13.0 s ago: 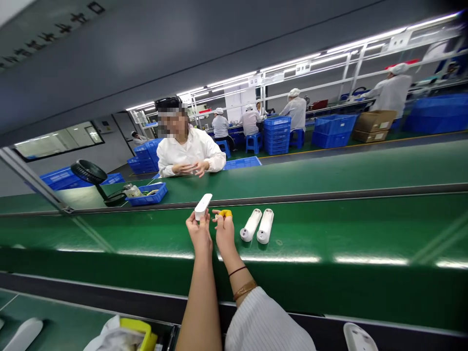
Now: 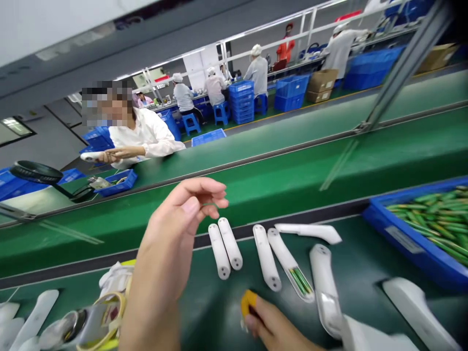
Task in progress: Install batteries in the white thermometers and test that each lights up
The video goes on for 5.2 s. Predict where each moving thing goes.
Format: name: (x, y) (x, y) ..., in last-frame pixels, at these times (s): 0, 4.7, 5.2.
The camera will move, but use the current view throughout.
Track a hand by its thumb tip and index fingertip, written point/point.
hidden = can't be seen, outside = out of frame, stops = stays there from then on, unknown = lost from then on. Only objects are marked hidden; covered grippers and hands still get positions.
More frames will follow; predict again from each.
white thermometer: (95, 156) (95, 156) (98, 199)
small yellow tool: (248, 303) (246, 347) (192, 193)
left hand: (197, 196)/(218, 191) (68, 246)/(74, 241) (124, 186)/(119, 189)
right hand: (244, 318)/(246, 323) outside (193, 196)/(191, 200)

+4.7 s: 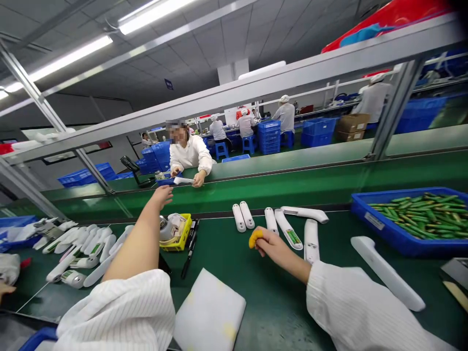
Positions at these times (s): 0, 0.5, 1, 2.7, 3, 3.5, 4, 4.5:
white thermometer: (184, 180) (186, 179) (199, 193) (194, 196) stops
small yellow tool: (255, 238) (229, 179) (203, 189) hidden hidden hidden hidden hidden
left hand: (173, 184)/(171, 185) (188, 172)/(184, 174) (191, 193)/(195, 191) (189, 194)/(191, 195) (188, 194)/(190, 196) (187, 195)/(189, 197) (190, 196)/(190, 197) (192, 197)/(189, 198)
right hand: (257, 242)/(253, 245) (230, 180)/(228, 182) (202, 185)/(199, 195) (195, 195)/(194, 200) stops

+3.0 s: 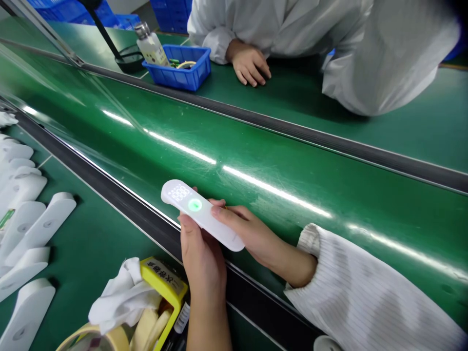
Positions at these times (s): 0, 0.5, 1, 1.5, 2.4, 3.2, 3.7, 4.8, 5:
white thermometer: (202, 214) (196, 214) (196, 214) (196, 216) (191, 220) (190, 218) (195, 221) hidden hidden
left hand: (179, 212)/(194, 191) (174, 213)/(190, 191) (186, 212)/(193, 194) (197, 212)/(191, 193) (195, 215)/(189, 197) (193, 215)/(187, 196) (191, 217)/(192, 191) unknown
right hand: (206, 207)/(203, 220) (201, 207)/(201, 219) (200, 209)/(200, 222) (201, 211)/(205, 226) (198, 214)/(203, 235) (197, 212)/(198, 229) (255, 210)/(257, 236) unknown

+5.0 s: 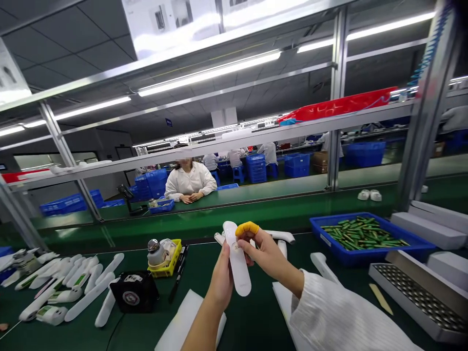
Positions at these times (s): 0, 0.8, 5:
white thermometer: (237, 257) (252, 267) (175, 184)
small yellow tool: (246, 229) (265, 242) (283, 194)
left hand: (229, 241)/(240, 239) (245, 253)/(245, 241) unknown
right hand: (238, 239)/(236, 235) (253, 255)/(256, 250) (283, 198)/(281, 197)

